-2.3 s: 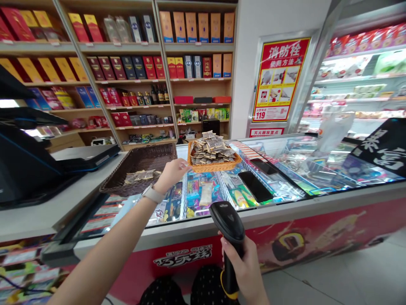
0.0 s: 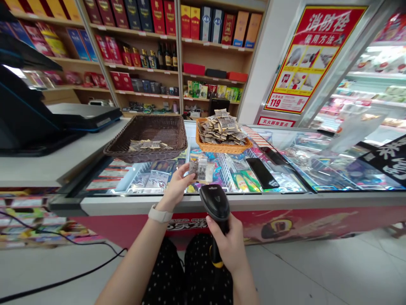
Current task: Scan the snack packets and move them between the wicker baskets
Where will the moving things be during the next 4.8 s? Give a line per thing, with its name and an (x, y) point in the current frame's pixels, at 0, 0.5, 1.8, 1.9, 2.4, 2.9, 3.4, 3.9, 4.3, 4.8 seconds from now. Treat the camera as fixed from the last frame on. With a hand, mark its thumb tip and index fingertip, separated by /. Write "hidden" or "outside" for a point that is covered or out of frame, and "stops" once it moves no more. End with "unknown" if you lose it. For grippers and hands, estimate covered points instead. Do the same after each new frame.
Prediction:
black handheld barcode scanner: (217, 213) (217, 210) (177, 167) (201, 167) (247, 180) (245, 181) (223, 183) (206, 191) (206, 192) (201, 180)
small clear snack packet: (198, 168) (198, 168) (151, 141) hidden hidden hidden hidden hidden hidden hidden
small clear snack packet: hidden hidden hidden hidden (219, 120) (223, 126) (197, 146) (192, 158) (191, 158) (172, 138)
left hand: (197, 175)/(194, 163) (198, 175)/(194, 165) (152, 138)/(145, 131) (178, 135)/(177, 130) (222, 125)/(218, 131) (223, 121)/(216, 125) (198, 157)/(188, 159) (192, 172)/(181, 172) (192, 172)/(181, 172) (169, 151)/(162, 147)
right hand: (207, 216)/(205, 216) (209, 212)/(208, 219) (165, 171)/(168, 176) (192, 168)/(191, 175) (243, 178)/(236, 182) (240, 180)/(234, 184) (214, 186)/(211, 191) (197, 194)/(196, 196) (196, 194)/(196, 198) (191, 186)/(190, 190)

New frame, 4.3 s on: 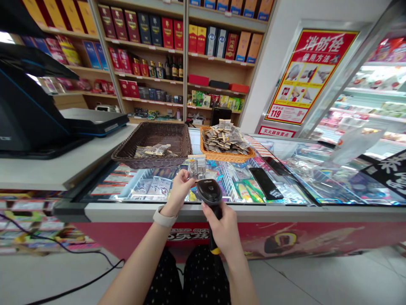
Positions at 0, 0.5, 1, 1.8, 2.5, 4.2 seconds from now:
black handheld barcode scanner: (212, 201) (208, 189) (179, 186) (263, 197) (247, 200) (176, 197)
small clear snack packet: (197, 166) (180, 146) (141, 148) hidden hidden hidden
small clear snack packet: hidden hidden hidden (223, 137) (215, 149) hidden
left hand: (197, 179)/(186, 180) (176, 159)/(170, 155) (134, 153)/(134, 147) (228, 138)/(225, 139) (209, 140)/(206, 145) unknown
right hand: (203, 202)/(202, 207) (199, 194)/(197, 199) (168, 193)/(168, 195) (258, 196)/(251, 205) (241, 200)/(236, 210) (164, 203)/(167, 210)

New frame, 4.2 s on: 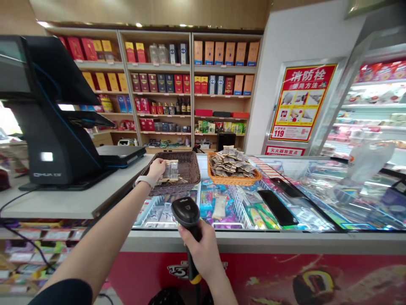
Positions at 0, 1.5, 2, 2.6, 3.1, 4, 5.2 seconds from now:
black handheld barcode scanner: (189, 222) (267, 223) (249, 224) (229, 229) (231, 228) (224, 228) (266, 222)
small clear snack packet: hidden hidden (221, 175) (213, 194) (212, 191) (186, 171) hidden
right hand: (179, 227)/(181, 235) (261, 221)/(256, 232) (242, 224)/(238, 233) (222, 230)/(221, 237) (223, 231)/(222, 235) (217, 231)/(215, 239) (258, 222)/(253, 229)

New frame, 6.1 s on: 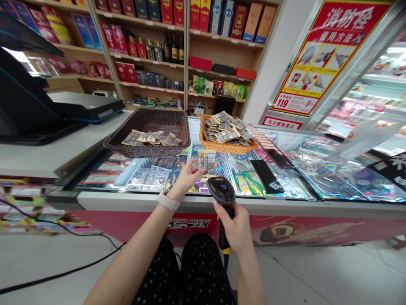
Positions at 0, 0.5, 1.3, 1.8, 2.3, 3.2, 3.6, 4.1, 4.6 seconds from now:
black handheld barcode scanner: (223, 200) (224, 196) (205, 183) (257, 190) (251, 191) (214, 198) (215, 197) (181, 183) (201, 181)
small clear snack packet: (203, 162) (193, 137) hidden hidden hidden hidden hidden hidden hidden
small clear snack packet: hidden hidden hidden (222, 130) (229, 130) (199, 158) (198, 158) (138, 133) (137, 135)
left hand: (209, 170)/(200, 163) (192, 145)/(187, 138) (179, 130)/(175, 124) (225, 138)/(219, 130) (224, 131)/(221, 130) (200, 164)/(198, 159) (197, 161)/(195, 155) (139, 132)/(130, 129) (180, 135)/(179, 125)
right hand: (214, 201)/(213, 207) (215, 199)/(212, 202) (193, 189)/(193, 195) (249, 190)/(242, 193) (244, 191)/(238, 194) (204, 201)/(203, 205) (205, 200)/(204, 206) (170, 190)/(170, 194) (192, 185)/(190, 190)

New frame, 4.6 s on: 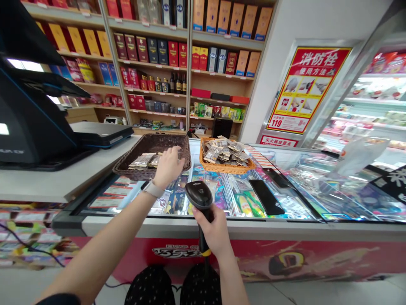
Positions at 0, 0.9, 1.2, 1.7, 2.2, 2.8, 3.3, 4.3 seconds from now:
black handheld barcode scanner: (202, 203) (242, 210) (234, 213) (218, 230) (215, 232) (207, 217) (180, 213) (246, 210)
small clear snack packet: hidden (217, 150) (211, 165) (198, 192) (197, 194) (180, 169) (172, 159) hidden
left hand: (182, 159)/(181, 150) (215, 153)/(213, 154) (204, 160)/(200, 163) (201, 176)/(199, 180) (202, 179)/(200, 183) (181, 152)/(179, 154) (175, 154)/(171, 153) (223, 145)/(217, 146)
right hand: (193, 208)/(191, 213) (236, 209)/(231, 214) (227, 214)/(223, 220) (210, 234)/(208, 239) (207, 236)/(207, 244) (198, 221)/(198, 228) (169, 219)/(170, 225) (241, 208)/(236, 216)

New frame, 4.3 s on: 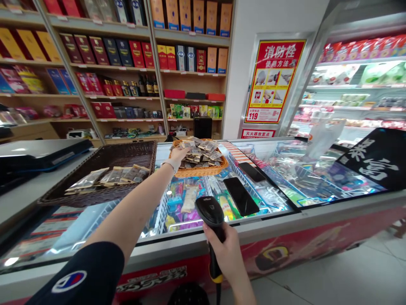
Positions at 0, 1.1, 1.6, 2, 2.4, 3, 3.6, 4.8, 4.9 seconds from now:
black handheld barcode scanner: (213, 223) (172, 247) (171, 247) (157, 245) (145, 254) (202, 234) (206, 235) (177, 248) (177, 246)
small clear snack packet: (188, 148) (161, 194) (160, 194) (131, 163) (136, 173) stops
small clear snack packet: hidden hidden hidden hidden hidden hidden (180, 161) (167, 200) (167, 199)
left hand: (192, 149)/(186, 150) (163, 201)/(162, 195) (162, 200)/(162, 195) (132, 169)/(132, 164) (140, 175)/(134, 170) (182, 165)/(180, 169) (176, 161)/(177, 159) (164, 215)/(167, 196) (165, 215)/(167, 197)
right hand: (204, 223)/(203, 232) (157, 256)/(162, 256) (156, 256)/(161, 256) (139, 258)/(143, 262) (127, 267)/(132, 274) (192, 236)/(191, 246) (196, 237)/(195, 246) (162, 255)/(168, 259) (162, 255)/(169, 258)

